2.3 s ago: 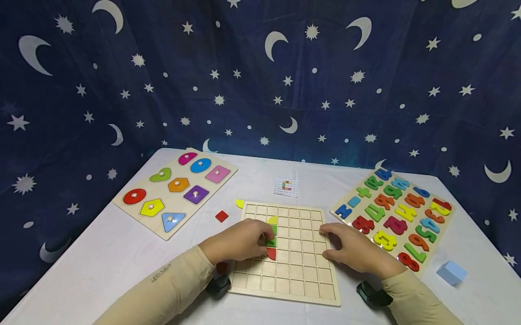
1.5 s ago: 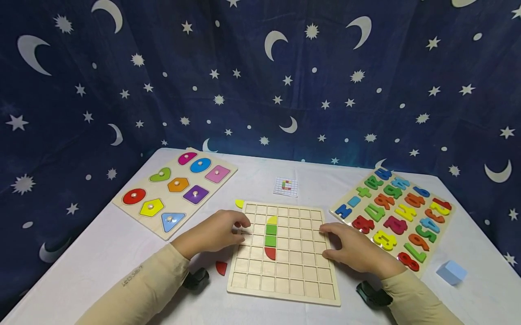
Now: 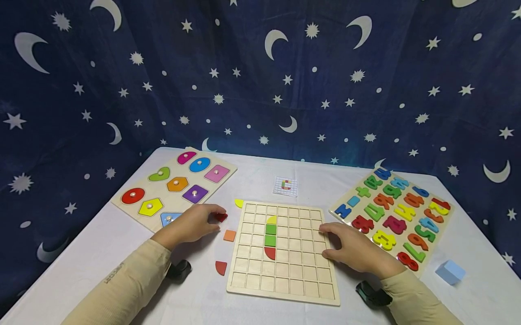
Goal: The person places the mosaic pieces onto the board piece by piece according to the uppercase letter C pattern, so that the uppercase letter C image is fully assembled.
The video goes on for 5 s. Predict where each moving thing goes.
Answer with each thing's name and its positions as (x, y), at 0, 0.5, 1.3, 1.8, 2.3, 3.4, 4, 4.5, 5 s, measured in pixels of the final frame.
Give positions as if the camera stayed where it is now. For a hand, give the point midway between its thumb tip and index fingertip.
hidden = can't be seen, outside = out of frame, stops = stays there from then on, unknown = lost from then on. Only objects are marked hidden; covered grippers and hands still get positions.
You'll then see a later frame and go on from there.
red square tile: (221, 217) (221, 218) (220, 221) (230, 217) (254, 216) (278, 220) (283, 220) stops
left hand: (224, 223) (223, 222) (220, 224) (230, 219) (254, 217) (279, 220) (282, 220) stops

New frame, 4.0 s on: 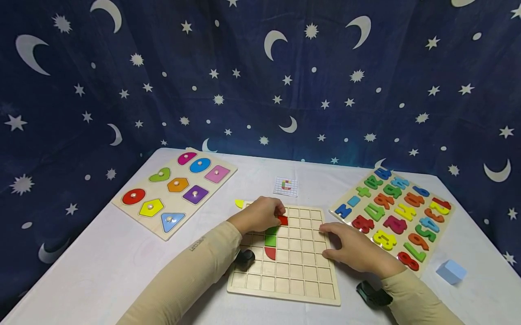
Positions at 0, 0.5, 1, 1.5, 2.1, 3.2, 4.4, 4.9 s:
left hand: (283, 220) (284, 220) (283, 219) (265, 207) (248, 204) (240, 209) stops

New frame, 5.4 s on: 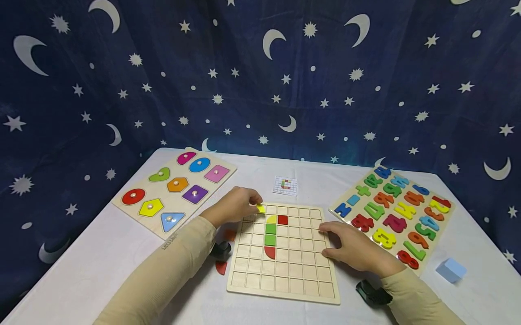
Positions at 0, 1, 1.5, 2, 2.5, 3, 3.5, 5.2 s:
yellow quarter-circle tile: (260, 209) (288, 216) (291, 218) stops
left hand: (261, 209) (289, 216) (293, 220) (295, 222) (292, 220) (269, 214) (250, 215) (230, 238)

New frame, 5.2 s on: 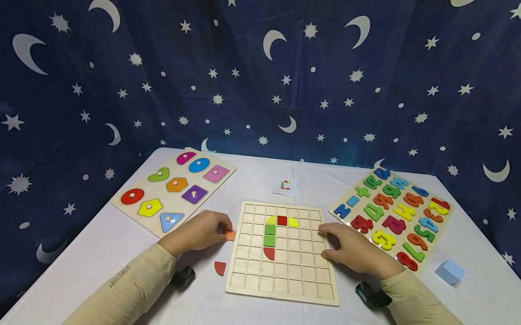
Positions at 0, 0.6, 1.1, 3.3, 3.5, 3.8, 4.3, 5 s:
orange square tile: (230, 235) (240, 232) (255, 237) (281, 255) stops
left hand: (230, 238) (240, 234) (256, 238) (280, 257) stops

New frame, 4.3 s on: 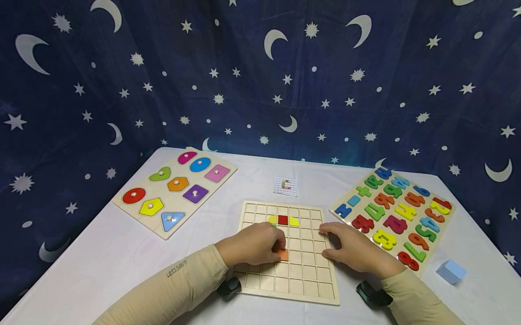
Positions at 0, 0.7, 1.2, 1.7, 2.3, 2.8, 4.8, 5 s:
red quarter-circle tile: (221, 267) (221, 267) (221, 267) (221, 267) (221, 267) (221, 267) (240, 253) (247, 253)
left hand: (281, 256) (281, 255) (273, 247) (254, 245) (232, 254) (227, 267) (243, 258) (250, 258)

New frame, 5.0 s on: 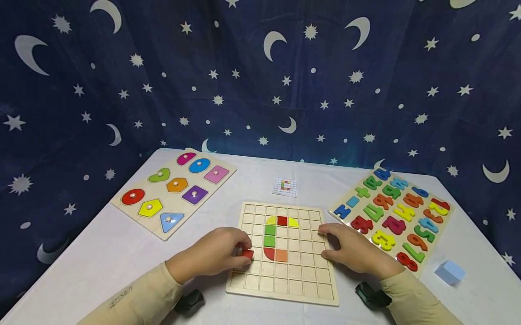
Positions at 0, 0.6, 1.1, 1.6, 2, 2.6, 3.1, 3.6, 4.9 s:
red quarter-circle tile: (247, 254) (271, 252) (288, 249) (297, 251) (299, 254) (298, 256) (298, 258) (297, 257) hidden
left hand: (250, 258) (275, 256) (291, 253) (301, 256) (304, 257) (302, 261) stops

